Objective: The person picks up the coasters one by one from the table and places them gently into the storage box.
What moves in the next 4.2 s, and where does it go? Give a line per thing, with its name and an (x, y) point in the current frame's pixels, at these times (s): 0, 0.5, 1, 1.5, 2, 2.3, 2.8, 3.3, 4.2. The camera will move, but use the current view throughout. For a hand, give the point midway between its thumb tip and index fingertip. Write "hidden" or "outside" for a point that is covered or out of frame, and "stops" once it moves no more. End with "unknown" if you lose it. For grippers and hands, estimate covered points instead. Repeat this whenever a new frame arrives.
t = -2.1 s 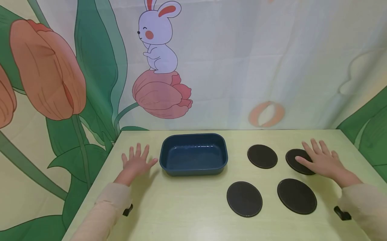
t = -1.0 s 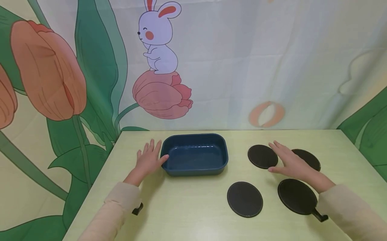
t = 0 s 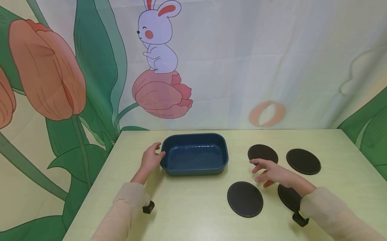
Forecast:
round black coaster: (245, 199) (245, 199) (245, 199) (245, 199) (245, 199) (245, 199) (246, 199) (241, 193) (213, 163)
right hand: (248, 166) (245, 173) (242, 178) (243, 181) (244, 182) (244, 181) (245, 180) (245, 174) (223, 152)

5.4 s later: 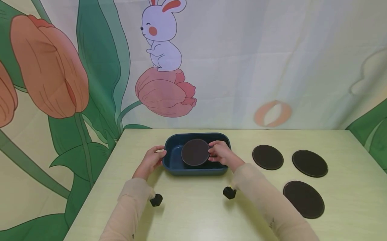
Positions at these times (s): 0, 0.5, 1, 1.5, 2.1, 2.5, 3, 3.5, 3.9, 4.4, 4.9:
right hand: (207, 146) (207, 147) (208, 146) (211, 143) (222, 139) (234, 137) (250, 137) (261, 140) (265, 142) (267, 146) (265, 151)

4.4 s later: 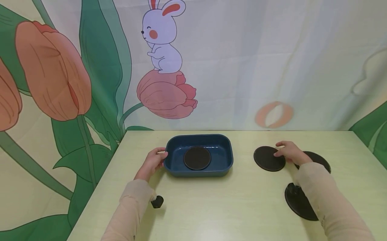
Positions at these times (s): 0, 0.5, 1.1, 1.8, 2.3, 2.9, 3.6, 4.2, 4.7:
round black coaster: (269, 159) (267, 162) (266, 163) (267, 161) (265, 151) (249, 145) (229, 144) (211, 147) (201, 149)
right hand: (268, 147) (267, 152) (268, 155) (270, 150) (270, 142) (255, 137) (236, 137) (221, 139) (212, 141)

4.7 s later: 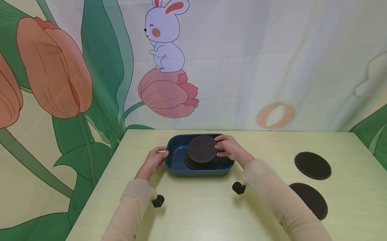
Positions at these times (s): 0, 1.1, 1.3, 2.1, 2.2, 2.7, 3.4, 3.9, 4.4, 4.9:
round black coaster: (203, 149) (199, 156) stops
right hand: (213, 141) (209, 149) (209, 149) (214, 144) (217, 145) (229, 144) (250, 148) (268, 153) (284, 158) (293, 166)

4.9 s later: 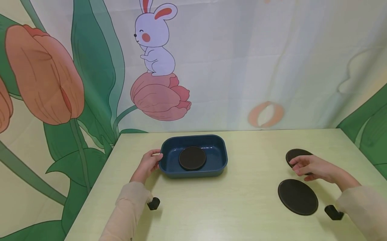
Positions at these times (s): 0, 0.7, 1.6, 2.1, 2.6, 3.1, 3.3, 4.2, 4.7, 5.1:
round black coaster: (298, 197) (298, 197) (298, 197) (299, 198) (296, 198) (277, 181) (268, 175) (236, 160) (219, 155) (210, 152)
right hand: (284, 163) (287, 175) (289, 180) (290, 179) (290, 176) (276, 165) (269, 160) (242, 149) (227, 145) (220, 143)

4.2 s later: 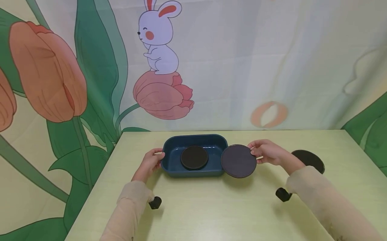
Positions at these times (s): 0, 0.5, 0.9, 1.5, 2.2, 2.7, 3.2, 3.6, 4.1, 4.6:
round black coaster: (239, 161) (222, 155) (213, 152) (200, 151) (194, 153) stops
right hand: (244, 149) (230, 145) (223, 143) (211, 143) (204, 147) (206, 149) (208, 143) (214, 141) (228, 142) (244, 140)

